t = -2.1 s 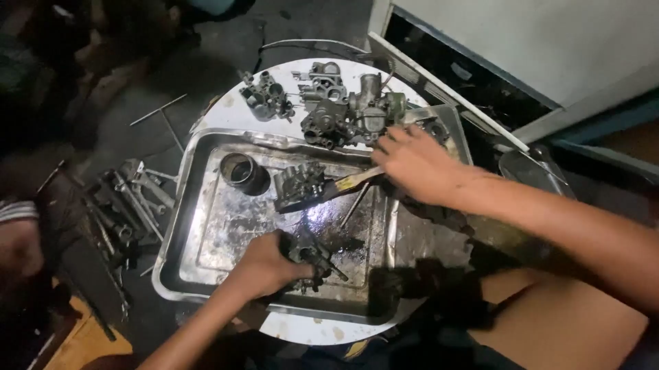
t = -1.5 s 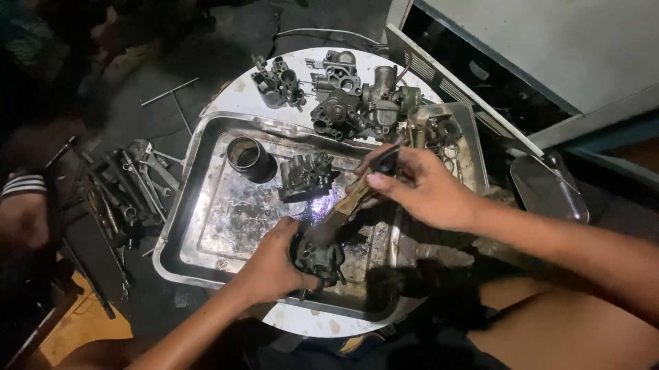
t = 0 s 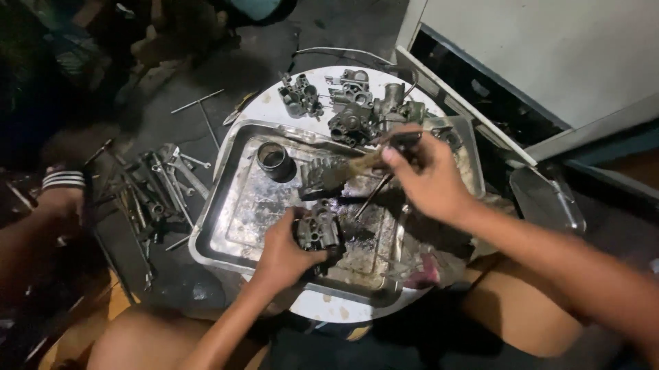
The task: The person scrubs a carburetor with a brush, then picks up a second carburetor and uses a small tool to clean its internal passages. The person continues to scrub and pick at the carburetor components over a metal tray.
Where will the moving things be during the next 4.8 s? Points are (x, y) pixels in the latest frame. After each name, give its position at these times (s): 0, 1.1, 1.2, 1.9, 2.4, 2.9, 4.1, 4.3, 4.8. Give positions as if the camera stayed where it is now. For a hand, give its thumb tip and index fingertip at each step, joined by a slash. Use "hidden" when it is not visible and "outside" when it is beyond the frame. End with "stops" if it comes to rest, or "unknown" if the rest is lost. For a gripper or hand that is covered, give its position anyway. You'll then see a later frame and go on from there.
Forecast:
wooden-handled paintbrush: (369, 161) (378, 169) (391, 149) (387, 199) (386, 203) (384, 203) (368, 208) (372, 204) (408, 177)
dark carburetor body: (317, 230) (328, 223) (335, 218) (330, 208) (327, 205) (328, 203) (325, 207) (326, 202) (319, 208)
left hand: (329, 260)/(312, 219) (309, 226)/(310, 221) (311, 219)/(337, 205) (315, 201)/(336, 197) (310, 197)/(331, 195) (314, 199)/(334, 196) (315, 202)/(328, 200) (311, 202)/(325, 204) (297, 205)/(320, 197)
right hand: (387, 155)/(387, 145) (406, 140)/(406, 145) (420, 120)/(420, 128) (413, 213)/(410, 201) (415, 215)/(408, 210) (414, 209)/(405, 203) (393, 226)/(389, 214) (401, 224)/(399, 206) (433, 174)/(430, 163)

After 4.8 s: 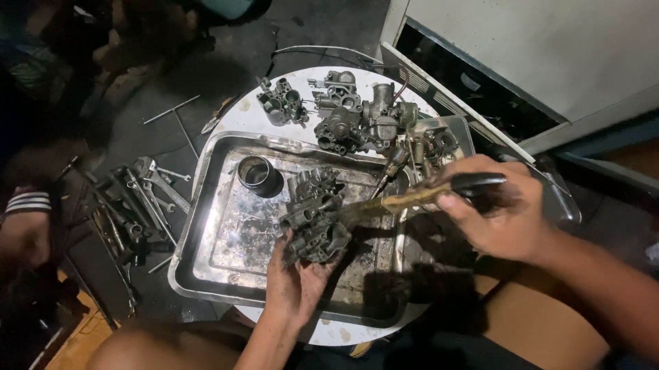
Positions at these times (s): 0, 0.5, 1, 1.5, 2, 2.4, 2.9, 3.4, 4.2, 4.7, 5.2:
wooden-handled paintbrush: (414, 197) (388, 219) (400, 214) (402, 199) (422, 180) (425, 179) (424, 182) (426, 186) (409, 192) (419, 180) (421, 180)
dark carburetor body: (314, 230) (313, 231) (314, 232) (303, 228) (277, 221) (174, 213) (209, 198) (220, 194) (219, 187) (223, 171) (190, 125)
left hand: (289, 229)/(314, 216) (290, 230)/(314, 221) (293, 229)/(316, 221) (278, 226)/(302, 215) (255, 227)/(279, 215) (197, 226)/(167, 222) (235, 202)/(195, 209) (247, 202)/(204, 199) (236, 207)/(188, 168) (237, 195)/(199, 141) (203, 131)/(141, 121)
right hand: (443, 194)/(438, 181) (419, 225)/(412, 223) (432, 212)/(424, 204) (438, 206)/(426, 186) (458, 185)/(455, 170) (464, 181)/(457, 165) (460, 184)/(453, 164) (461, 189)/(453, 175) (436, 193)/(427, 178) (448, 180)/(440, 165) (448, 181)/(440, 170)

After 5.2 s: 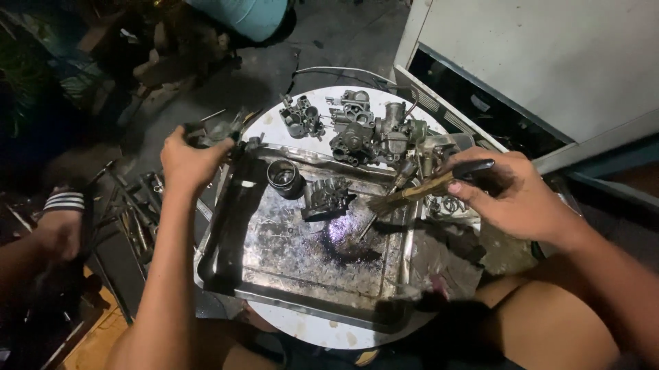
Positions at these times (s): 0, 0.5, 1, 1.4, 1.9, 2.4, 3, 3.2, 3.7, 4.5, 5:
wooden-handled paintbrush: (424, 187) (435, 187) (438, 189) (435, 189) (434, 194) (438, 193) (441, 195) (441, 193) (440, 196) (431, 196) (438, 196)
dark carburetor body: (219, 134) (234, 147) (241, 154) (244, 161) (247, 168) (249, 170) (250, 170) (251, 167) (258, 162) stops
dark cylindrical metal cup: (285, 178) (285, 178) (285, 178) (285, 178) (285, 178) (285, 178) (285, 178) (285, 178) (285, 178) (287, 187) (297, 164)
left hand: (231, 139)/(178, 129) (246, 144)/(220, 157) (267, 155)/(226, 161) (260, 156)/(219, 161) (244, 152)/(212, 160) (252, 157)/(229, 169) (243, 171)/(235, 170) (242, 169)/(236, 161) (254, 184)/(241, 171) (258, 195)/(285, 169) (292, 181)/(285, 151)
right hand: (449, 188)/(442, 178) (459, 190)/(450, 182) (465, 189)/(456, 175) (462, 193)/(452, 177) (456, 196)/(448, 184) (464, 195)/(456, 179) (466, 196)/(461, 179) (465, 194)/(457, 182) (469, 198)/(462, 178) (454, 199)/(445, 180) (461, 202)/(450, 184)

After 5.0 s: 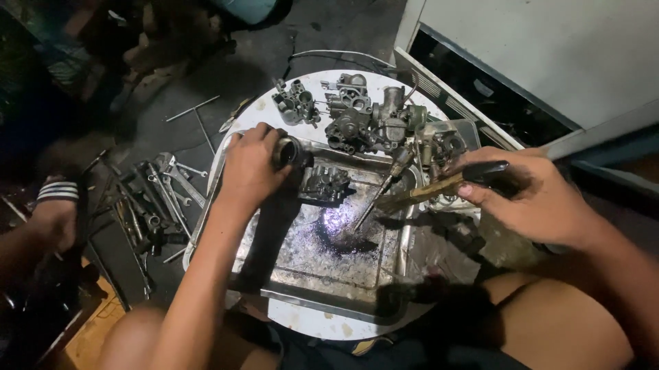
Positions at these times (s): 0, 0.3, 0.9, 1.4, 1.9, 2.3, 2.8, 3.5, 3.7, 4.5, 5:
wooden-handled paintbrush: (438, 187) (441, 185) (419, 194) (410, 180) (366, 186) (349, 189) stops
grey carburetor body: (325, 185) (325, 185) (332, 183) (332, 205) (325, 229) (324, 222) (337, 238) (347, 230) (346, 234) (339, 225) (346, 229)
left hand: (287, 171)/(278, 139) (296, 173)/(291, 139) (315, 208)/(323, 176) (322, 236)/(326, 201) (328, 259)/(306, 209) (336, 248)/(310, 213) (342, 261)/(314, 211) (343, 251)/(340, 223) (334, 236)/(341, 227) (325, 228)/(330, 226) (326, 262)/(332, 229)
right hand: (461, 193)/(451, 174) (464, 193)/(452, 171) (424, 202)/(417, 188) (424, 174)/(417, 165) (388, 172)/(389, 157) (366, 228)/(351, 159) (364, 244)/(347, 200) (371, 233)/(354, 196) (365, 229)/(363, 190) (361, 223)/(355, 195) (366, 221)/(361, 183)

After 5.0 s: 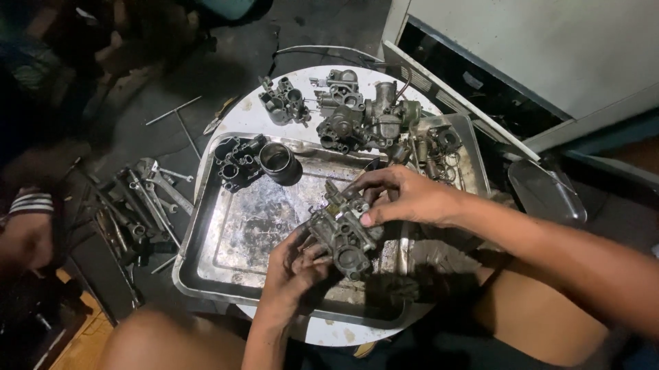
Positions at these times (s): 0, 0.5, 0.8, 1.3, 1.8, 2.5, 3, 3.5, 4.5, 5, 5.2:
grey carburetor body: (343, 231) (341, 231) (342, 246) (340, 248) (347, 257) (352, 243) (353, 242) (351, 240) stops
screwdriver: (380, 195) (380, 195) (380, 195) (395, 183) (451, 154) (427, 190) (406, 197) (392, 196) (393, 186) (380, 194) (373, 191)
left hand: (324, 269)/(328, 233) (349, 262)/(325, 227) (351, 268)/(330, 241) (345, 271)/(324, 241) (350, 282)/(335, 241) (357, 265)/(335, 225) (358, 265)/(337, 230) (353, 262)/(332, 228) (355, 262)/(339, 228) (354, 258)/(336, 229) (357, 255)/(339, 227)
right hand: (365, 224)/(357, 183) (369, 239)/(343, 197) (417, 172)/(402, 144) (431, 167)/(399, 160) (446, 168)/(441, 121) (457, 200)/(447, 147) (430, 208)/(424, 163) (428, 205)/(431, 158) (420, 198)/(422, 147) (419, 204)/(395, 156) (406, 199)/(384, 153)

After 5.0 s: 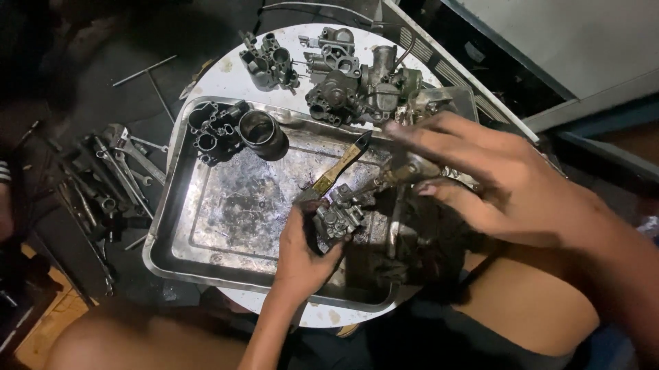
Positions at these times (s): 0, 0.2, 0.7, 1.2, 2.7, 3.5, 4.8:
screwdriver: (390, 177) (380, 174) (408, 143) (397, 128) (399, 131) (401, 133) (396, 136)
left hand: (342, 240)/(323, 208) (345, 237)/(327, 206) (346, 238)/(336, 199) (352, 230)/(342, 199) (351, 234)/(338, 205) (352, 229)/(344, 196) (352, 230)/(340, 200)
right hand: (421, 186)/(397, 128) (406, 180)/(385, 125) (425, 152)/(414, 112) (416, 120)/(403, 81) (419, 134)/(395, 95) (404, 120)/(425, 79) (403, 114)/(405, 85)

